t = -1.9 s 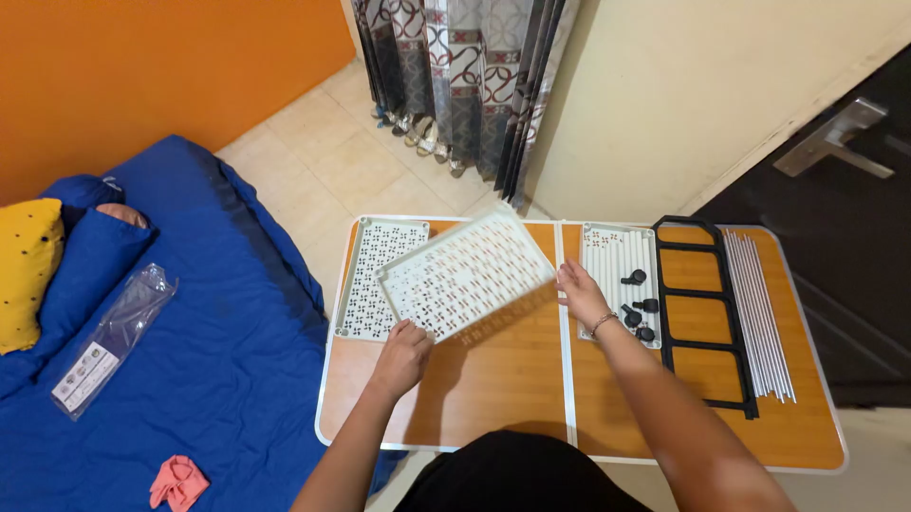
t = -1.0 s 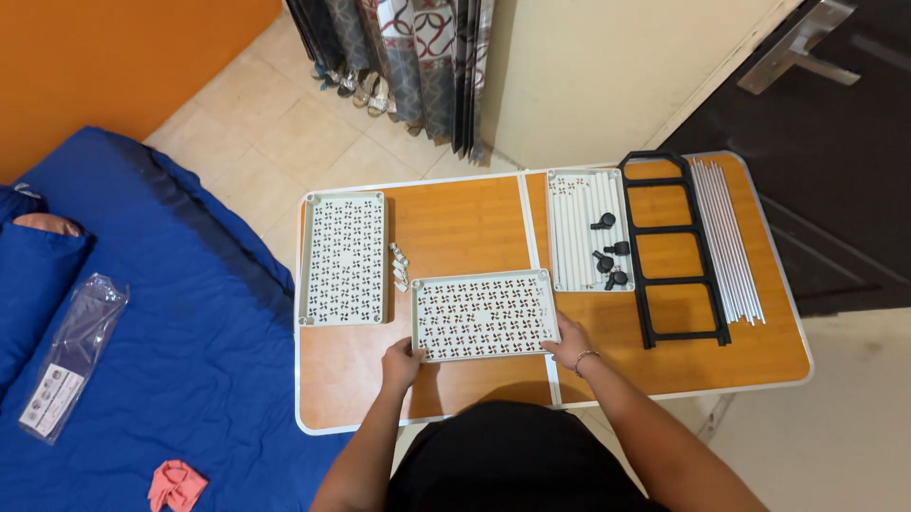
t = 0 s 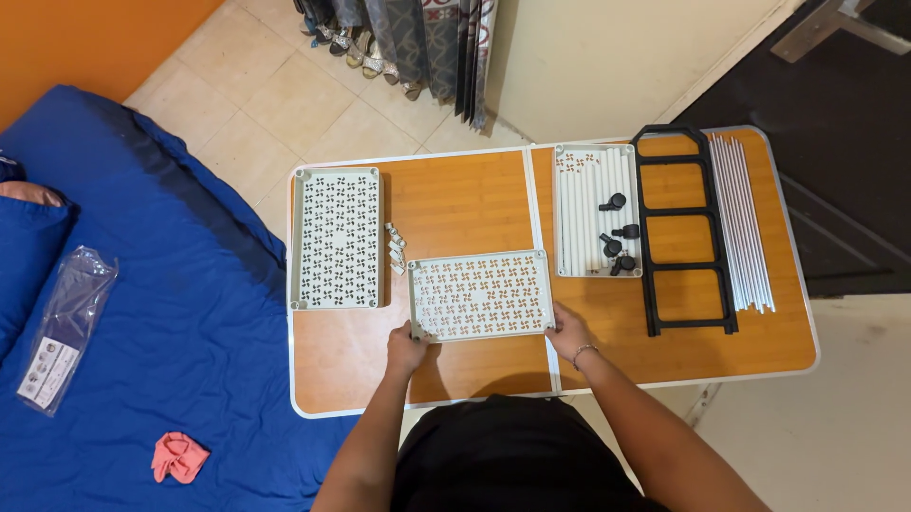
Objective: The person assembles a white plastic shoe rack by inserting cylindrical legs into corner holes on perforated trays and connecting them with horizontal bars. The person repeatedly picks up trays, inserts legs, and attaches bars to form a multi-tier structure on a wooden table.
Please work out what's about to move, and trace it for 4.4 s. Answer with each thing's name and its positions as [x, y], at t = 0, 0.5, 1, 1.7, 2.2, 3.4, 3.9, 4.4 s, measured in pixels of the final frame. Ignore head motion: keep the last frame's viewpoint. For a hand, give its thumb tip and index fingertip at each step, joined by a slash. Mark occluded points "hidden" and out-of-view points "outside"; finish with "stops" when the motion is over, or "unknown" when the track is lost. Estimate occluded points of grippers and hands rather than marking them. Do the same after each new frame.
white plastic tube leg: hidden hidden hidden hidden [461, 292] [358, 234] [360, 214] [370, 212]
left hand: [427, 339]/[418, 328] [413, 338]/[412, 317] [420, 342]/[407, 324] [425, 343]/[413, 327] [458, 316]/[449, 297] [410, 268]/[404, 272] [413, 264]/[405, 267] [420, 262]/[413, 267]
right hand: [546, 329]/[544, 302] [550, 332]/[558, 310] [593, 268]/[601, 259] [595, 271]/[597, 272] [511, 319]/[505, 309] [444, 308]/[457, 264] [446, 321]/[449, 282] [443, 321]/[447, 283]

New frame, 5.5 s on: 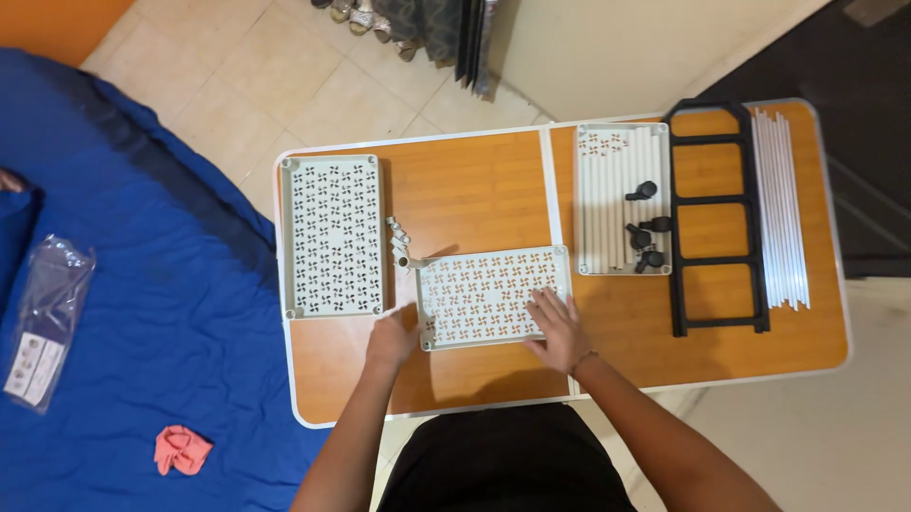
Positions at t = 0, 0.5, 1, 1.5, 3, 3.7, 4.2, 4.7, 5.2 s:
white perforated tray: [494, 297] [485, 266] [485, 234] [501, 220] stops
white plastic tube leg: hidden hidden hidden hidden [587, 190] [596, 193] [589, 198] [557, 203] [424, 267]
left hand: [425, 324]/[406, 307] [411, 295]/[412, 292] [406, 271]/[408, 270] [429, 295]/[427, 280] [578, 155]/[580, 130] [586, 149]/[575, 140] [581, 147]/[576, 153] [552, 173]/[546, 175] [421, 266]/[418, 257]
right hand: [529, 341]/[529, 303] [551, 309]/[535, 291] [549, 280]/[536, 262] [584, 249]/[585, 249] [586, 253]/[591, 261] [587, 255]/[590, 261] [584, 249]/[592, 245] [557, 250]/[563, 241] [488, 288]/[487, 247]

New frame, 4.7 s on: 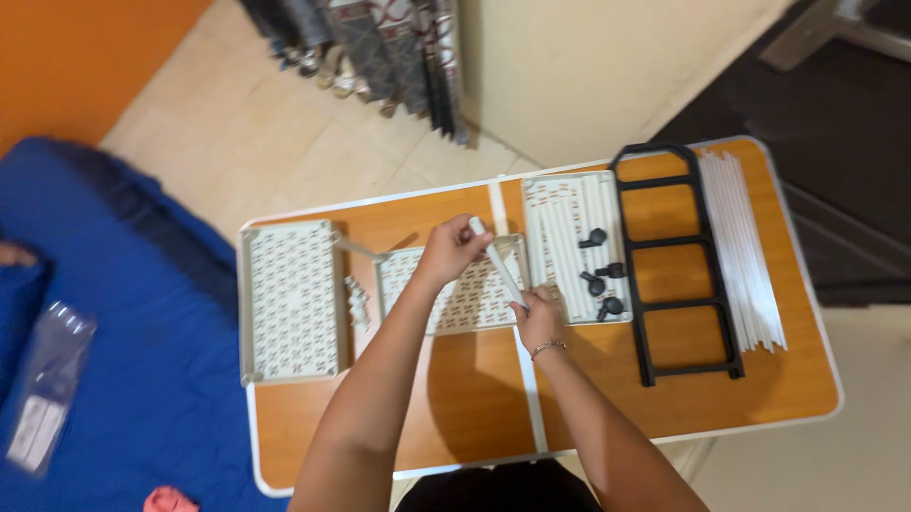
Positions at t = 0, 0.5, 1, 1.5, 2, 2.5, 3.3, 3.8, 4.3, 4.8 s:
white plastic tube leg: [498, 265] [351, 344] [329, 352] [341, 350] [347, 354] [344, 353] [360, 341] stops
left hand: [487, 238]/[483, 239] [358, 339]/[355, 330] [350, 348]/[343, 341] [365, 345]/[354, 340] [373, 348]/[365, 341] [372, 348]/[364, 339] [381, 361]/[360, 344] [468, 304]/[463, 281] [531, 233]/[530, 195] [538, 234]/[535, 192]
right hand: [512, 306]/[518, 297] [445, 349]/[443, 307] [457, 342]/[444, 307] [457, 343]/[444, 308] [457, 342]/[442, 307] [458, 344]/[444, 307] [479, 341]/[467, 308] [556, 314]/[564, 304] [557, 319]/[565, 320] [551, 318]/[560, 322]

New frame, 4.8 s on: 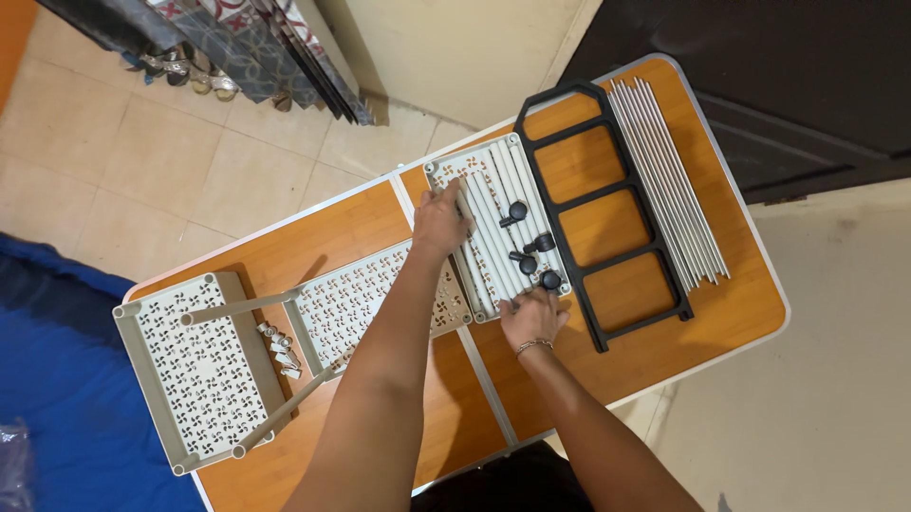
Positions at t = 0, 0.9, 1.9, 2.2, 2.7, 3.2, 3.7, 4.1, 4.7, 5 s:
white plastic tube leg: [481, 245] [417, 292] [397, 245] [406, 236] [423, 234] [425, 234] [421, 236] [417, 244] stops
left hand: [469, 223]/[455, 178] [392, 286]/[389, 276] [405, 238]/[397, 230] [417, 234]/[407, 227] [432, 234]/[422, 226] [436, 234]/[425, 227] [434, 246]/[419, 216] [435, 287]/[426, 274] [456, 216]/[454, 177] [457, 211]/[459, 175]
right hand: [505, 306]/[516, 307] [464, 336]/[459, 305] [445, 333]/[454, 276] [433, 338]/[441, 282] [432, 341]/[441, 284] [432, 341]/[441, 284] [432, 341]/[442, 284] [485, 298]/[490, 287] [491, 301]/[500, 297] [492, 303]/[499, 300]

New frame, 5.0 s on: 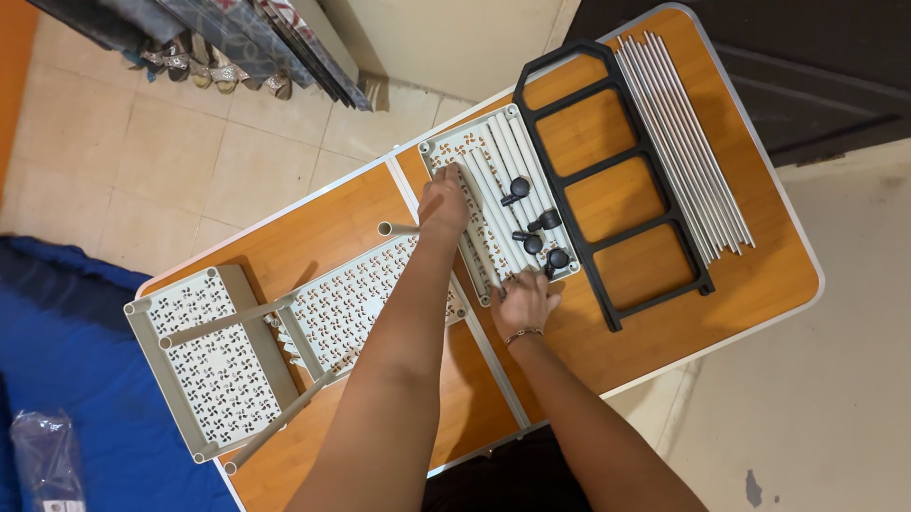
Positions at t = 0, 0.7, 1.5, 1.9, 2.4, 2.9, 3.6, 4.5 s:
white plastic tube leg: [480, 232] [475, 252] [438, 347] [443, 351] [448, 353] [451, 352] [456, 351] [458, 361]
left hand: [452, 201]/[452, 165] [479, 229]/[465, 208] [446, 347]/[437, 331] [452, 353]/[444, 338] [462, 350]/[453, 337] [464, 348]/[459, 337] [467, 346]/[462, 332] [465, 359]/[463, 341]
right hand: [495, 293]/[503, 290] [481, 300]/[488, 292] [463, 326]/[480, 301] [462, 326]/[473, 298] [469, 337]/[481, 323] [473, 339]/[483, 335] [471, 331]/[483, 332] [468, 321]/[459, 297]

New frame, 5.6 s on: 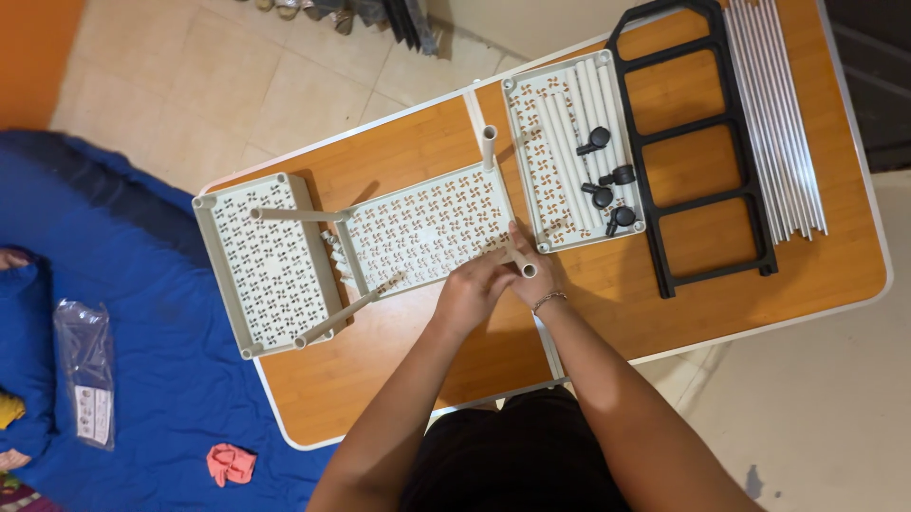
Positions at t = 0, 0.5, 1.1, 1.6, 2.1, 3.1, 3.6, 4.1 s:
white perforated tray: [266, 263] [266, 263] [266, 263] [266, 263] [272, 276] [289, 261] [215, 349] [302, 359]
white plastic tube leg: [520, 262] [530, 240] stops
left hand: [512, 277]/[504, 253] [375, 321]/[342, 305] [354, 310]/[333, 294] [308, 332]/[285, 328] [277, 335]/[257, 331] [287, 333]/[281, 335] [205, 427]/[193, 422] [190, 437]/[169, 426]
right hand: [498, 268]/[513, 221] [527, 256]/[537, 251] [526, 234]/[538, 211] [470, 297]/[471, 280] [383, 308]/[389, 278] [370, 302]/[381, 300] [351, 353]/[347, 323] [422, 299]/[405, 292]

